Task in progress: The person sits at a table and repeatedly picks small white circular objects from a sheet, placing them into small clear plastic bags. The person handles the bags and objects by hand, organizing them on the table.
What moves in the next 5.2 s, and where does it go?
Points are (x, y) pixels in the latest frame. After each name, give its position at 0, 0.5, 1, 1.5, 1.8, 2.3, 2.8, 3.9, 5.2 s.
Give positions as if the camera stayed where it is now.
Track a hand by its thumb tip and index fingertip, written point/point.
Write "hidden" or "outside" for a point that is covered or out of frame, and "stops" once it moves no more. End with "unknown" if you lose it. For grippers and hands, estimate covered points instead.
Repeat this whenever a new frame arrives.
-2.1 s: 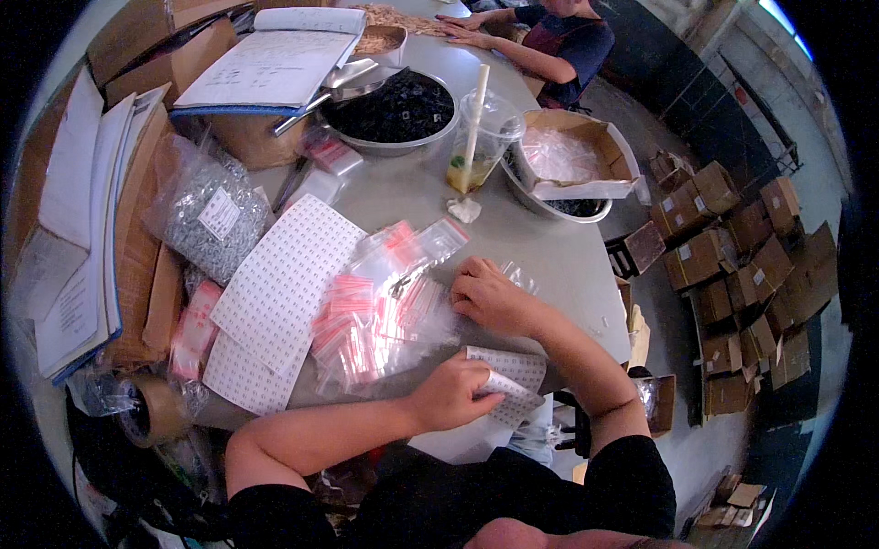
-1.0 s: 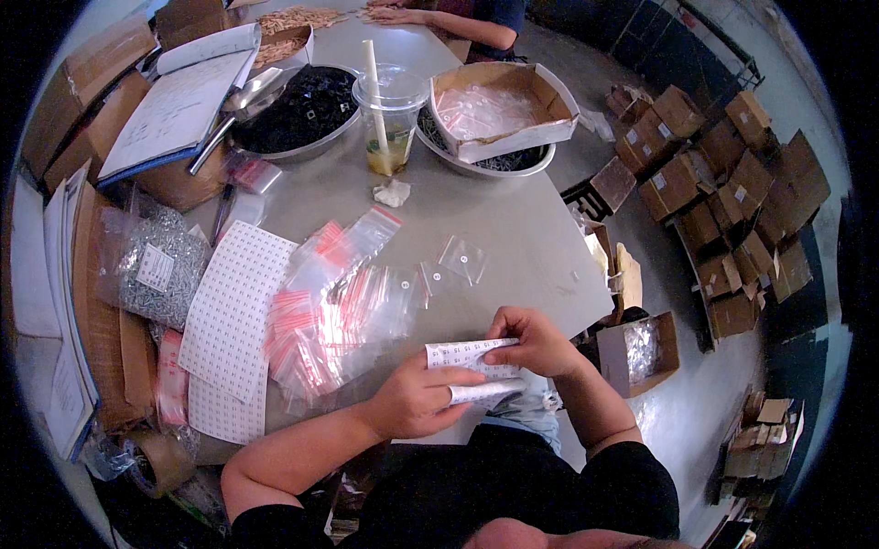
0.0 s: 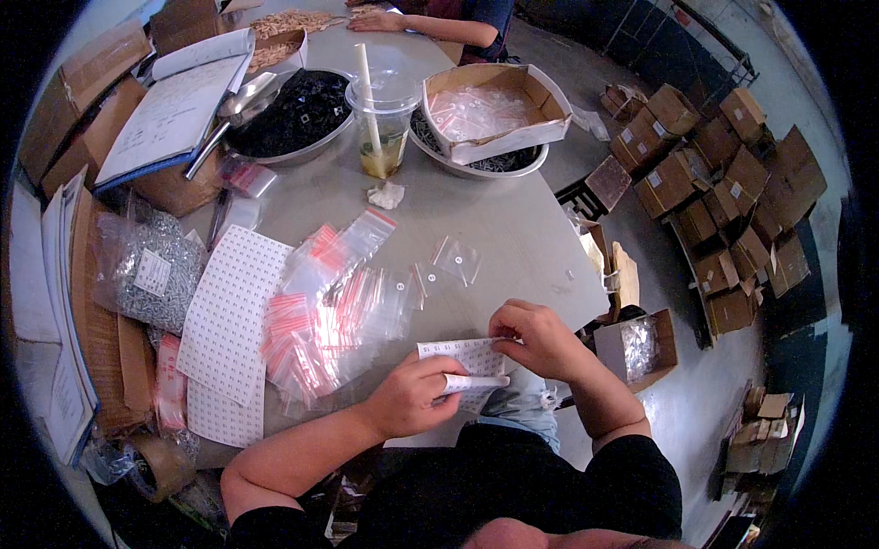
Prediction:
small clear zip bag: (457, 259) (457, 259) (460, 259) (468, 252) (472, 249) (444, 271) (449, 225) hidden hidden
small clear zip bag: (430, 277) (430, 277) (430, 277) (438, 270) (439, 274) (440, 280) (433, 279) (482, 169) hidden
small clear zip bag: (400, 287) (400, 287) (400, 287) (400, 287) (402, 281) (412, 277) (412, 277) (475, 171) hidden
left hand: (457, 397)/(461, 386) (454, 389)/(455, 374) (454, 381)/(450, 368) (458, 384)/(458, 368) (459, 383)/(459, 367) (461, 382)/(454, 373) (463, 381)/(457, 367) (457, 366)/(448, 361) (464, 377)/(447, 375)
right hand: (498, 346)/(498, 335) (498, 346)/(497, 341) (466, 257)/(464, 244) (449, 270)/(450, 258) (418, 290)/(423, 278) (439, 304)/(442, 256) (442, 237)/(444, 222) (476, 177)/(475, 161) (402, 283)/(392, 270)

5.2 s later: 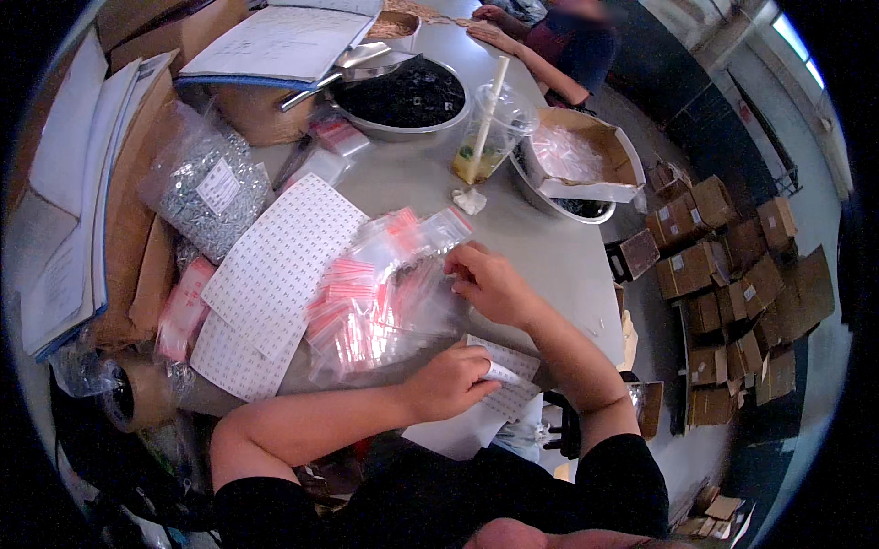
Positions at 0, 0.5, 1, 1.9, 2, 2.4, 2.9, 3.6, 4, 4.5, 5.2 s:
small clear zip bag: (450, 274) (463, 274) (487, 292) (487, 292) (487, 292) (487, 292) (511, 290) (510, 304) (510, 304) (510, 304) (507, 296)
small clear zip bag: hidden hidden (459, 265) (484, 271) (484, 271) (484, 271) (484, 271) (490, 272) (494, 272) (472, 266) (510, 297)
right hand: (458, 286)/(454, 270) (471, 289)/(469, 271) (462, 288)/(467, 281) (502, 351)/(503, 341) (504, 352)/(505, 342) (506, 301)/(506, 291) (513, 270)/(518, 257) (457, 271)/(466, 259) (486, 290)/(497, 254) (472, 278)/(473, 253) (509, 300)/(511, 282)

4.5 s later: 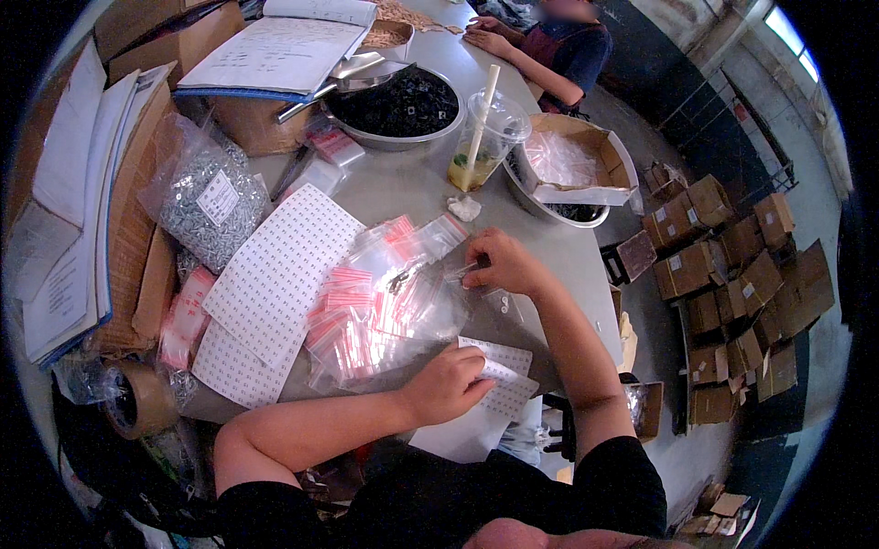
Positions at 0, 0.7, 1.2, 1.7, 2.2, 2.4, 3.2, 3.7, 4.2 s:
small clear zip bag: (504, 305) (503, 301) (571, 165) hidden hidden hidden hidden hidden hidden
small clear zip bag: (467, 272) (504, 301) (572, 164) hidden hidden hidden hidden hidden hidden
small clear zip bag: hidden hidden hidden hidden hidden hidden (486, 282) (503, 280) (520, 278)
left hand: (492, 388)/(477, 378) (490, 387)/(479, 376) (489, 380)/(474, 375) (489, 372)/(470, 368) (488, 371)/(471, 363) (488, 370)/(468, 364) (492, 380)/(475, 376) (497, 394)/(479, 388) (497, 394)/(476, 389)
right hand: (469, 283)/(469, 259) (506, 305)/(507, 287) (570, 175)/(579, 159) (494, 364)/(495, 351) (499, 362)/(499, 352) (495, 360)/(497, 347) (478, 285)/(476, 257) (458, 284)/(460, 265) (452, 286)/(457, 277)

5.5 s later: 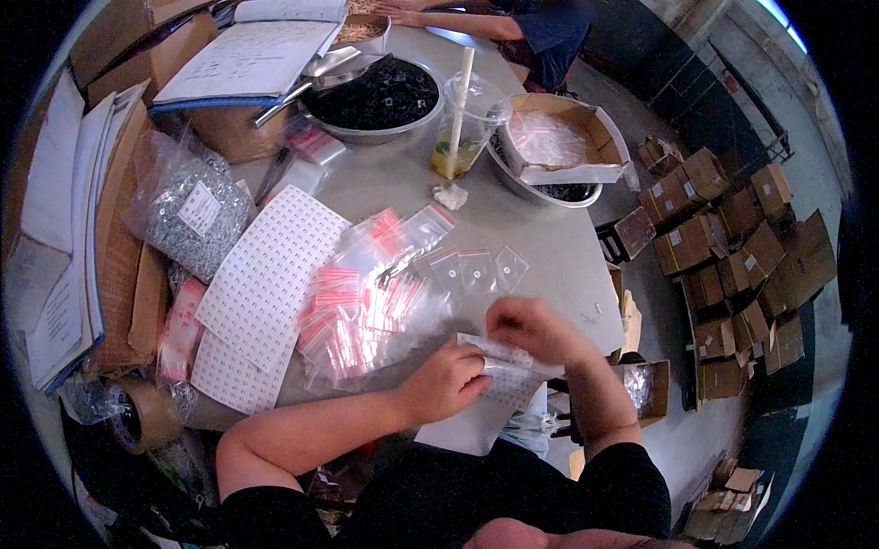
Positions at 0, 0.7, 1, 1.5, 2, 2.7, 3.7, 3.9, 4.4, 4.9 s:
small clear zip bag: (511, 268) (511, 268) (511, 268) (511, 268) (550, 340) (495, 274) hidden hidden hidden hidden
small clear zip bag: (477, 273) (481, 270) (484, 273) (500, 281) (500, 281) (489, 273) hidden hidden hidden hidden
right hand: (494, 330)/(493, 323) (485, 263)/(485, 247) (476, 259)/(478, 249) (486, 252)/(496, 234) (552, 328)/(562, 316) (486, 278)/(494, 261) (503, 262)/(504, 245) (481, 358)/(480, 339) (473, 344)/(476, 328) (467, 345)/(469, 326)

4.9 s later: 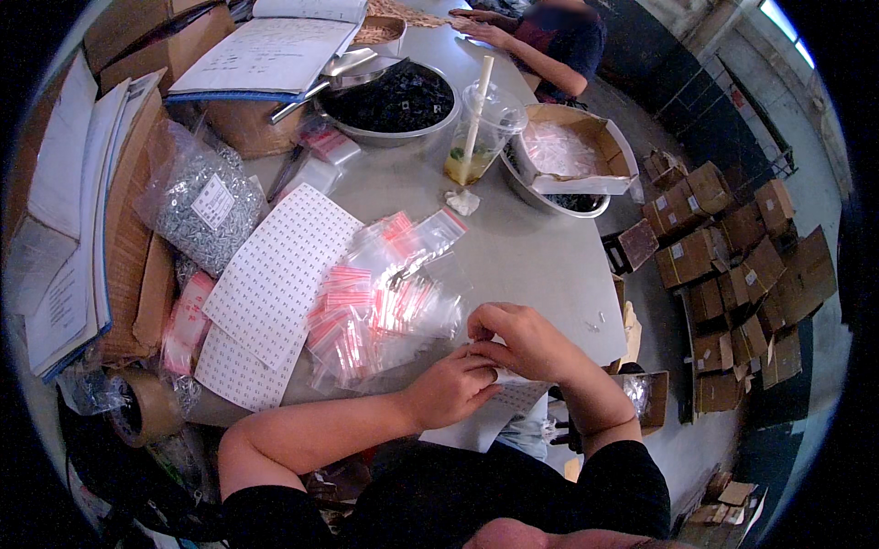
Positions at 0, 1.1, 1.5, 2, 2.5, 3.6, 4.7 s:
right hand: (475, 349)/(477, 331) (487, 360)/(486, 342) (485, 358)/(487, 344) (482, 359)/(481, 343) (482, 361)/(482, 342) (460, 272)/(467, 262) (558, 167)/(570, 154)

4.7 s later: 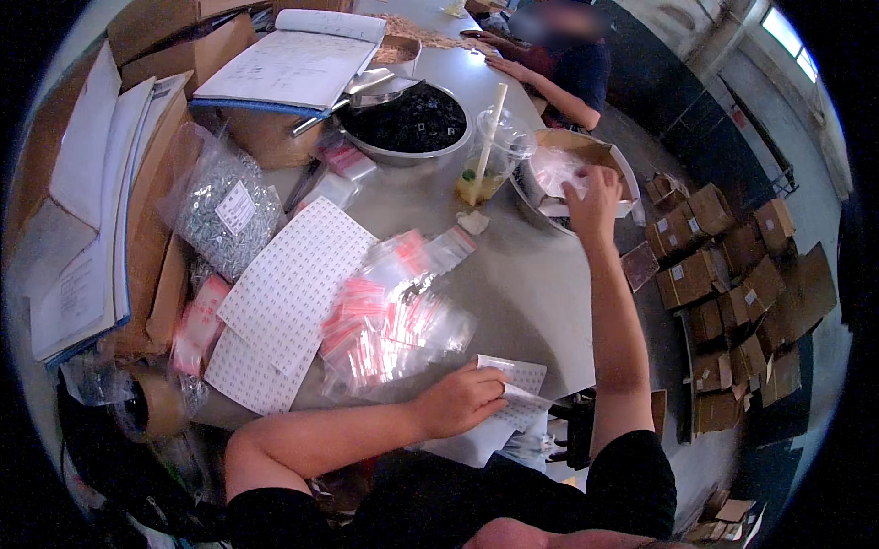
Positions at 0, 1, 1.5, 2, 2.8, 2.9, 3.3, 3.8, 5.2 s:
folded white sticker sheet: (515, 394) (507, 396) (498, 396) (497, 387) (497, 384) (497, 382) (493, 380) (500, 386) (506, 394)
bunch of clear red-striped zip bags: (442, 324) (528, 305) (528, 319) (528, 319) (528, 319) (528, 319) (528, 319) (528, 320) (544, 318)
left hand: (500, 407)/(494, 401) (492, 398)/(488, 387) (483, 385)/(481, 376) (484, 392)/(482, 377) (478, 386)/(479, 377) (478, 386)/(479, 377) (480, 388)/(479, 375) (488, 391)/(484, 380) (492, 404)/(492, 390)
right hand: (562, 191)/(574, 178) (544, 331)/(543, 289) (508, 415)/(519, 376) (517, 403)/(532, 390) (530, 391)/(537, 381) (529, 392)/(534, 382) (531, 397)/(535, 392) (547, 322)/(554, 308) (524, 387)/(527, 362)

